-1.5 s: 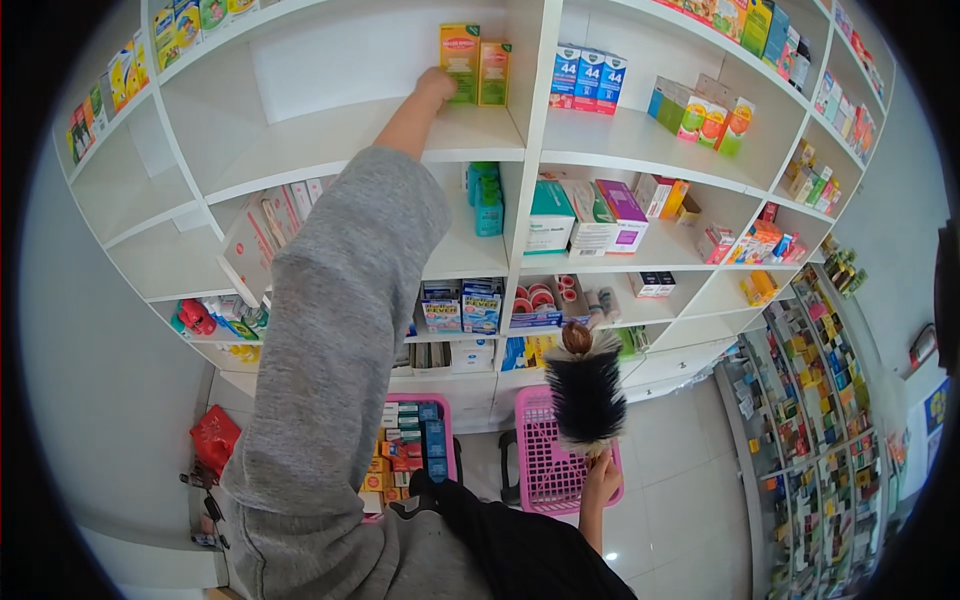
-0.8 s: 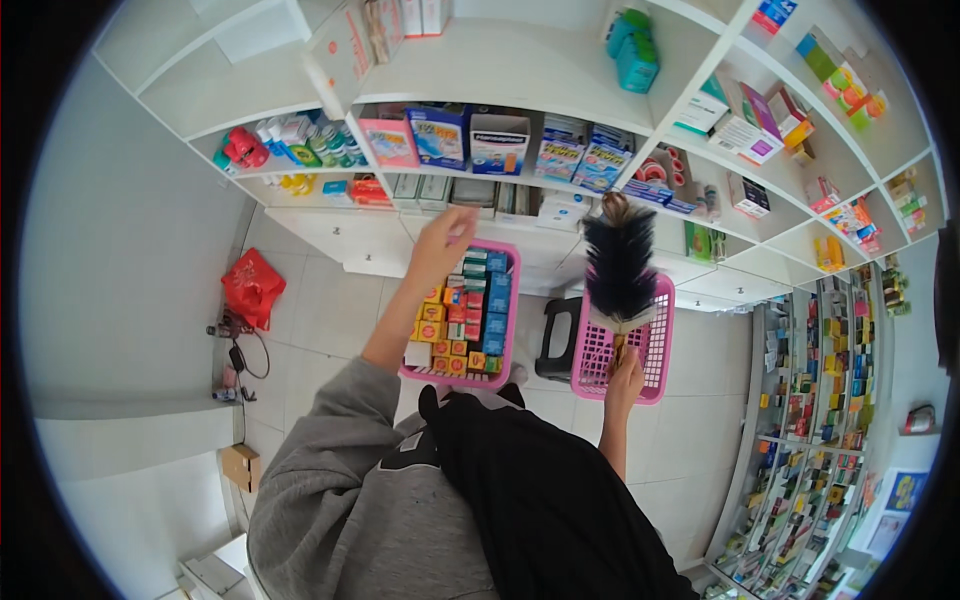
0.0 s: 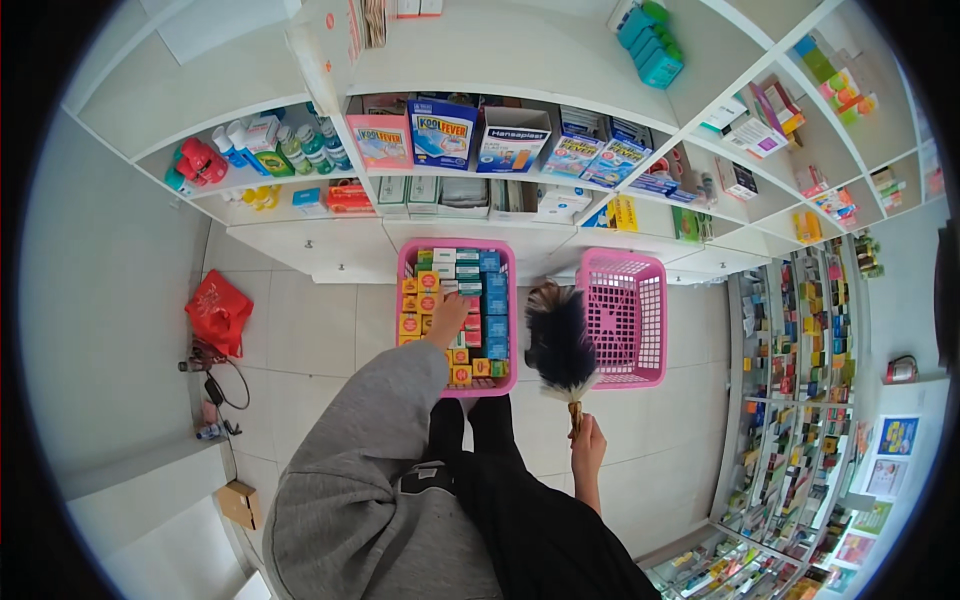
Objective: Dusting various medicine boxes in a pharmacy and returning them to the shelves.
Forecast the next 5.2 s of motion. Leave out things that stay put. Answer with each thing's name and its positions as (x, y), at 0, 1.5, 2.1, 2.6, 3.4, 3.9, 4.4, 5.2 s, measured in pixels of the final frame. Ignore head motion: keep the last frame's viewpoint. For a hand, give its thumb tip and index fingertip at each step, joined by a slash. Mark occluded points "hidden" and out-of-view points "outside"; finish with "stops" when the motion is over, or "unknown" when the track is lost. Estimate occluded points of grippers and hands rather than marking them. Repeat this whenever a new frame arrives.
black feather duster: (562, 345) (442, 407) (446, 395) (445, 407) (447, 427) (525, 397) (629, 352) (648, 396)
small orange and blue box: (450, 300) (442, 363) (429, 363) (429, 368) (444, 380) (533, 368) (627, 417) (666, 368)
left hand: (460, 310)/(465, 302) (417, 341)/(452, 338) (401, 342)/(443, 337) (394, 336)/(438, 354) (416, 347)/(454, 347) (500, 349)/(519, 339) (591, 357)/(625, 355) (610, 358)/(637, 347)
right hand: (586, 415)/(574, 418) (543, 441)/(532, 418) (550, 442)/(538, 419) (542, 439)/(530, 413) (554, 454)/(539, 434) (612, 425)/(606, 400) (679, 411)/(673, 390) (706, 413)/(701, 396)

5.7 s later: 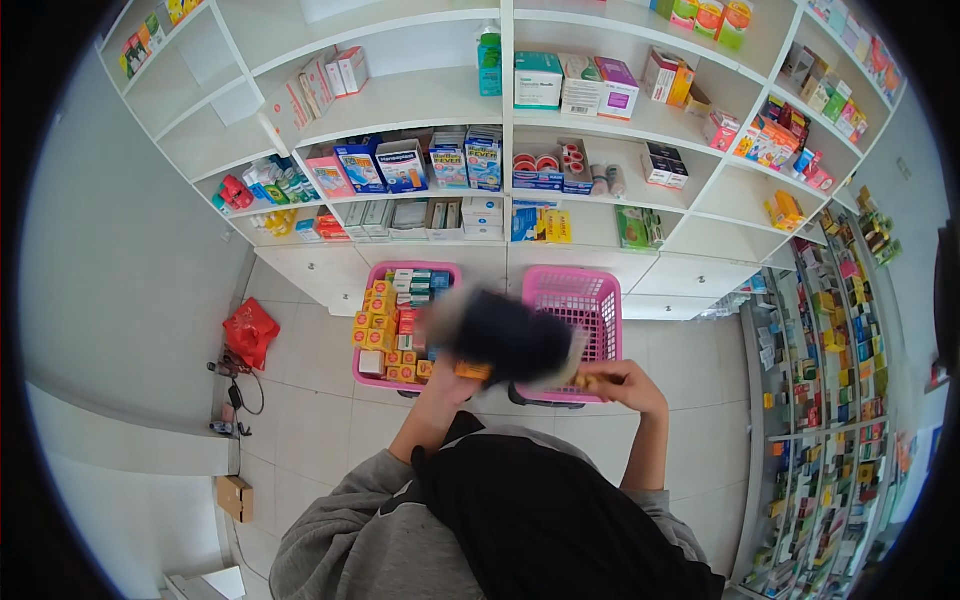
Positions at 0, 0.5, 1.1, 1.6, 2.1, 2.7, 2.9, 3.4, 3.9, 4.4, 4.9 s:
black feather duster: (507, 337) (481, 385) (529, 357) (639, 330) (779, 251) (779, 280) (767, 275) (660, 255) (463, 303) (453, 261) (471, 257)
small orange and blue box: (474, 363) (485, 327) (502, 393) (619, 277) (700, 181) (695, 121) (705, 119) stops
left hand: (449, 316)/(485, 311) (465, 323)/(491, 328) (500, 356)/(521, 360) (632, 355)/(633, 317) (690, 185)/(676, 155) (687, 132)/(678, 102) (680, 146)/(666, 113) (528, 359)/(523, 345) (421, 416)/(417, 407) (410, 384)/(405, 375) (398, 368)/(389, 362)
right hand: (590, 388)/(578, 365) (576, 416)/(565, 395) (580, 435)/(576, 415) (700, 377)/(694, 359) (780, 320)/(778, 304) (777, 347)/(773, 336) (769, 341)/(765, 330) (686, 323)/(674, 322) (512, 365)/(504, 362) (488, 322)/(483, 323) (487, 320)/(485, 320)

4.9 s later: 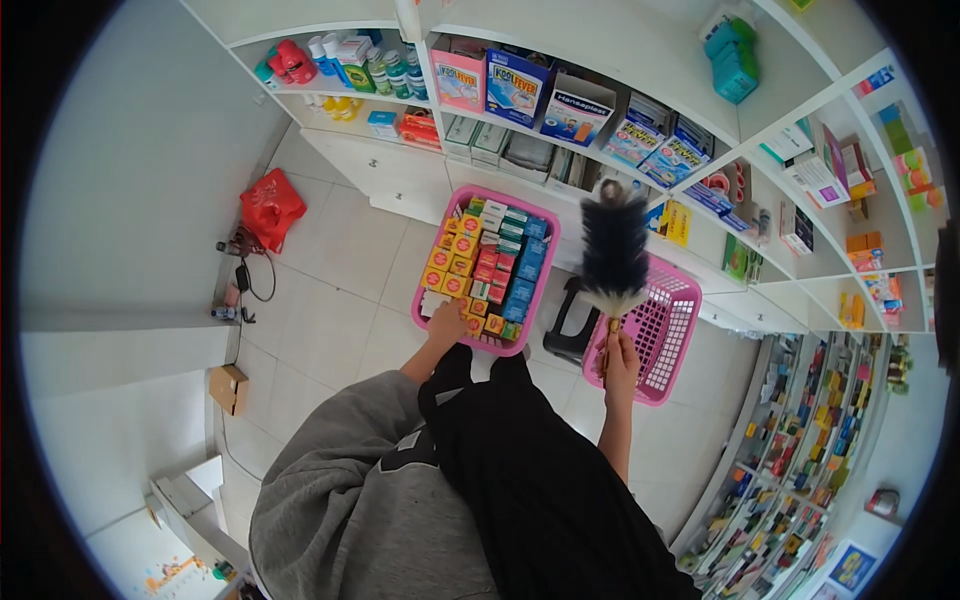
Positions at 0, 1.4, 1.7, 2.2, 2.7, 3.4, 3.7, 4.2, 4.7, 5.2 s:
black feather duster: (614, 252) (526, 225) (567, 180) (580, 165) (448, 298) (469, 322) (501, 257) (419, 336) (553, 274) (491, 271)
red and white Sangobion box: (434, 304) (415, 287) (469, 293) (457, 267) (462, 249) (483, 265) (462, 299) (467, 256) (511, 325) (517, 217)
left hand: (466, 319)/(456, 308) (406, 290)/(385, 228) (447, 256)/(461, 204) (410, 249)/(470, 258) (414, 255)/(460, 262) (433, 267)/(471, 273) (432, 268)/(470, 277) (426, 260)/(467, 269) (493, 339)/(510, 304) (463, 241)/(509, 248)
right hand: (613, 335)/(606, 329) (478, 342)/(503, 307) (478, 320)/(522, 271) (550, 311)/(561, 277) (542, 372)/(534, 343) (565, 383)/(562, 352) (554, 368)/(550, 340) (526, 372)/(516, 345) (589, 395)/(587, 369) (597, 340)/(591, 313)

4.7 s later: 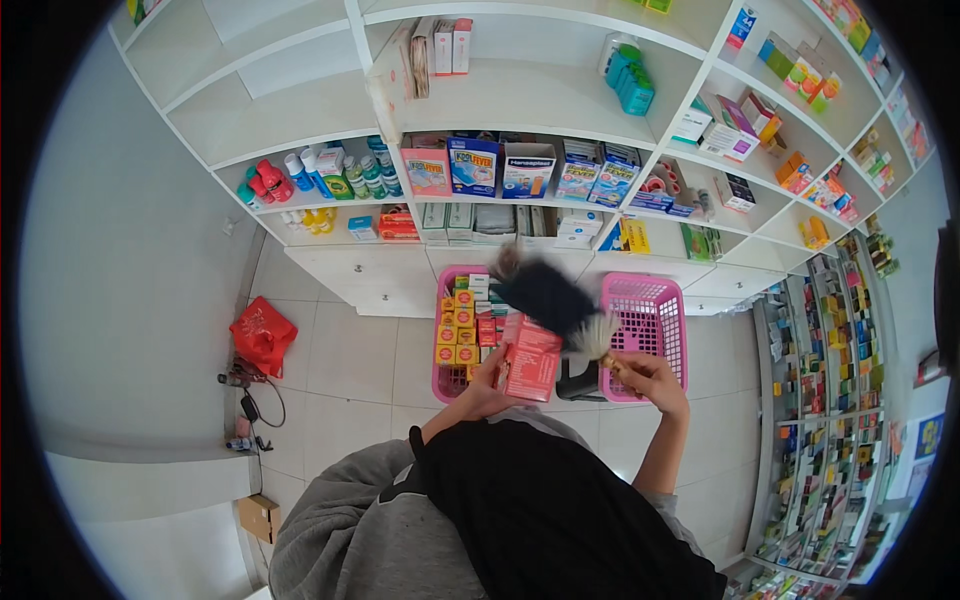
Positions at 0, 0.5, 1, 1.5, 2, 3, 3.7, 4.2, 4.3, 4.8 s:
black feather duster: (552, 301) (504, 313) (534, 301) (540, 300) (543, 332) (525, 370) (541, 301) (542, 308) (521, 377) (536, 291)
red and white Sangobion box: (531, 358) (508, 266) (518, 314) (515, 327) (520, 283) (515, 296) hidden hidden hidden (494, 346)
left hand: (520, 376)/(523, 346) (471, 300)/(510, 294) (478, 310)/(514, 308) (482, 315)/(518, 308) (493, 313)/(514, 310) (478, 304)/(514, 304) unknown
right hand: (617, 386)/(607, 366) (607, 337)/(593, 318) (625, 343)/(615, 322) (626, 353)/(612, 332) (631, 351)/(621, 329) (632, 364)/(616, 346) (640, 348)/(629, 323) (628, 365)/(614, 344) (621, 369)/(607, 348) (610, 364)/(598, 345)

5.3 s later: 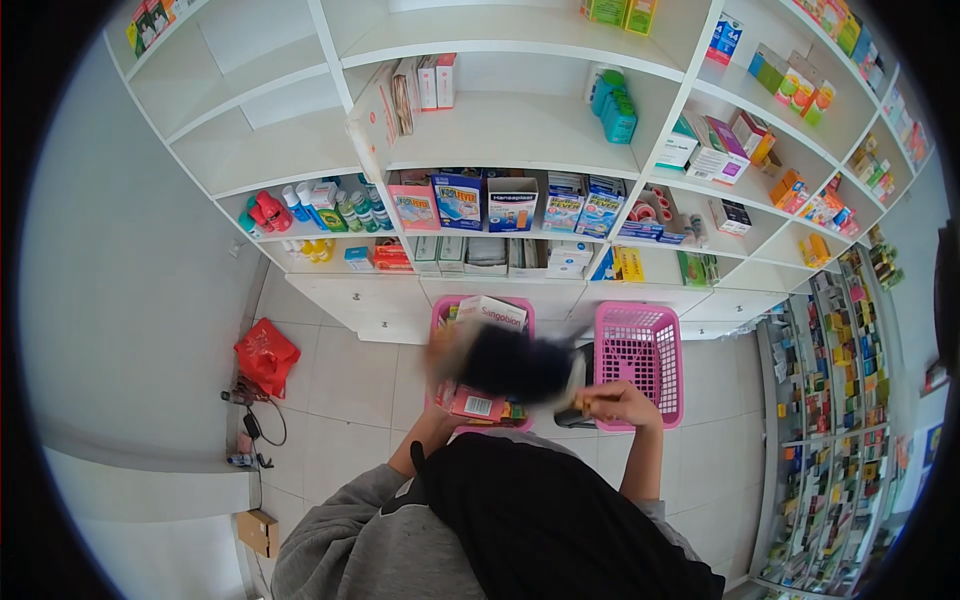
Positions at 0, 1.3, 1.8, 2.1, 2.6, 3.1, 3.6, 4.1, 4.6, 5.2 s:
black feather duster: (511, 364) (491, 393) (500, 379) (507, 336) (501, 366) (504, 385) (555, 348) (512, 342) (491, 347) (504, 344)
red and white Sangobion box: (482, 367) (475, 322) (478, 333) (463, 385) (471, 381) (500, 326) (487, 367) (475, 361) (474, 350) (471, 335)
left hand: (443, 354)/(477, 347) (438, 326)/(479, 322) (435, 337)/(477, 327) (424, 331)/(469, 321) (440, 335)/(478, 322) (459, 331)/(494, 317) (466, 322)/(505, 305) (454, 320)/(493, 307) (453, 318)/(485, 307) (452, 314)/(484, 304)
right hand: (589, 407)/(574, 391) (573, 419)/(562, 402) (570, 412)/(559, 398) (572, 405)/(558, 394) (582, 400)/(570, 388) (582, 402)/(570, 392) (597, 396)/(592, 383) (566, 410)/(566, 391) (566, 406)/(567, 389) (571, 408)/(573, 387)

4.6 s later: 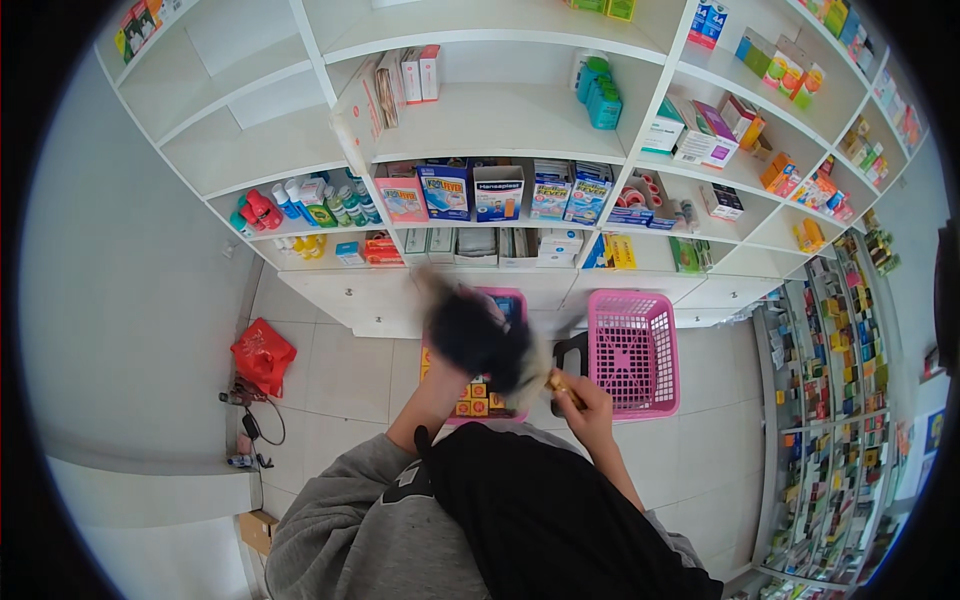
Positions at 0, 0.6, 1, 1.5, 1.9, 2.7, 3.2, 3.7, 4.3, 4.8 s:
black feather duster: (480, 336) (493, 332) (524, 308) (515, 312) (505, 330) (536, 279) (597, 273) (607, 291) (619, 323) (590, 309)
red and white Sangobion box: (462, 339) (459, 323) (456, 311) (470, 322) (465, 341) (474, 276) (459, 116) (466, 71) (444, 75) (451, 72)
left hand: (442, 308)/(474, 296) (440, 304)/(472, 293) (469, 324)/(422, 270) (483, 346)/(459, 290) (480, 353)/(461, 297) (496, 292)/(462, 230) (482, 118)/(423, 91) (485, 78)/(447, 56) (465, 67)/(452, 52) (482, 100)/(473, 82)
right hand: (557, 393)/(558, 376) (562, 395)/(563, 374) (580, 375)/(586, 354) (580, 372)/(582, 351) (580, 375)/(581, 353) (596, 336)/(599, 319) (624, 348)/(626, 338) (626, 362)/(629, 353) (629, 396)/(635, 387) (616, 378)/(621, 367)

